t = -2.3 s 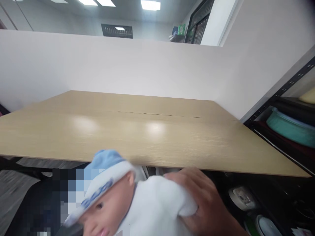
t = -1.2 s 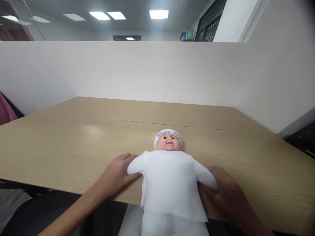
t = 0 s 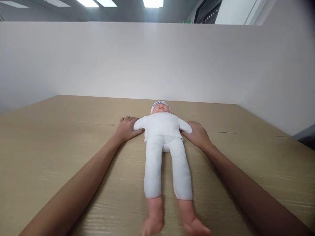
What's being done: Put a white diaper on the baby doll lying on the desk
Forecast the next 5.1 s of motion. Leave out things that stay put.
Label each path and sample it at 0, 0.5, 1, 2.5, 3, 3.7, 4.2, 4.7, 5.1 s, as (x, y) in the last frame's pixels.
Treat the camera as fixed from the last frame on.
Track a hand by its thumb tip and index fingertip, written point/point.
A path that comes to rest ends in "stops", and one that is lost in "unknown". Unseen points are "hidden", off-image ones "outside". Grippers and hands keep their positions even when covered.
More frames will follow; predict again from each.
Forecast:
left hand: (144, 130)/(140, 122) (132, 132)/(130, 125) (122, 128)/(122, 127) unknown
right hand: (182, 130)/(185, 129) (193, 136)/(191, 128) (205, 136)/(203, 133) unknown

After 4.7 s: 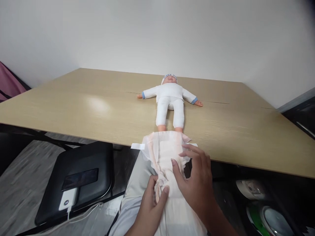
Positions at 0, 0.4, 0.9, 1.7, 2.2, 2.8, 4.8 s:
baby doll in white outfit: (170, 97) (170, 97) (170, 97) (170, 97) (170, 97) (169, 95) (190, 86)
white diaper: (167, 178) (164, 177) (159, 162) (164, 155) (163, 151) (163, 148) hidden
left hand: (168, 186)/(167, 183) (164, 185)/(163, 185) (149, 167)/(155, 162) (169, 133)/(183, 137) (180, 125)/(185, 128) (181, 117)/(187, 119) (182, 85)/(186, 82)
right hand: (176, 160)/(181, 157) (158, 157)/(159, 140) (160, 157)/(159, 140) (161, 155)/(163, 141) (161, 154)/(164, 136) (161, 147)/(163, 133) unknown

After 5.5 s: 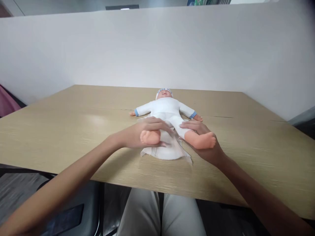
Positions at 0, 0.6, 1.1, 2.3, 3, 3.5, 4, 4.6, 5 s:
white diaper: (166, 146) (166, 146) (166, 146) (164, 112) (160, 115) (161, 118) (164, 121) (163, 123) (162, 122)
left hand: (165, 148)/(176, 136) (137, 151)/(157, 148) (152, 164)/(158, 150) (161, 100)/(155, 107) (159, 102)/(158, 109) (158, 102)/(152, 109) (181, 105)/(177, 107) (180, 121)/(178, 113) (179, 121)/(177, 113)
right hand: (186, 139)/(180, 126) (192, 148)/(181, 148) (178, 160)/(174, 142) (176, 105)/(175, 109) (171, 110)/(166, 104) (185, 119)/(186, 119) (184, 123)/(189, 124) (183, 125)/(187, 128) (185, 113)/(188, 119)

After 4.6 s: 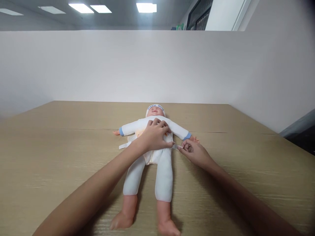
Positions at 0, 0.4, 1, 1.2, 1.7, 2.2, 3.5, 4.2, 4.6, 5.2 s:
left hand: (174, 145)/(171, 135) (173, 145)/(170, 134) (170, 143)/(171, 124) (170, 143)/(171, 124) (169, 143)/(171, 124) (127, 142)/(126, 142) (126, 130)/(126, 128) (144, 127)/(146, 126) (146, 134)/(145, 127) (146, 136)/(145, 130)
right hand: (178, 148)/(183, 150) (179, 135)/(182, 141) (163, 131)/(169, 136) (161, 131)/(167, 135) (170, 146)/(163, 133) (167, 142)/(163, 128) unknown

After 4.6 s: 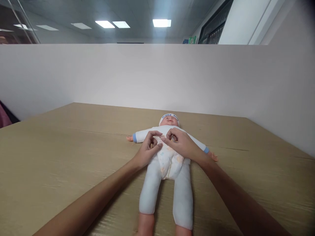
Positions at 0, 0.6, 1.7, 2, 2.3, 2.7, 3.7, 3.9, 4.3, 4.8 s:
left hand: (163, 144)/(162, 136) (162, 145)/(161, 139) (159, 138)/(159, 141) (159, 137)/(158, 140) (163, 173)/(164, 174) (168, 183)/(157, 181) (165, 177)/(160, 180) (165, 172)/(156, 169) (166, 172)/(156, 162) (167, 172)/(158, 165)
right hand: (163, 137)/(169, 141) (162, 137)/(165, 142) (167, 140)/(166, 140) (169, 141)/(167, 139) (172, 185)/(167, 184) (177, 182)/(181, 186) (177, 179)/(177, 183) (179, 176)/(182, 171) (181, 174)/(188, 172) (180, 175)/(185, 175)

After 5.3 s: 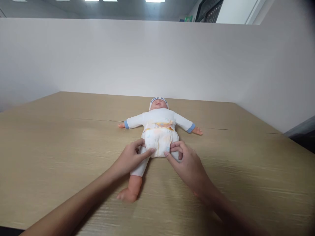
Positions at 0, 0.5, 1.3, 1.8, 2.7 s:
left hand: (155, 149)/(152, 149) (151, 141)/(151, 146) stops

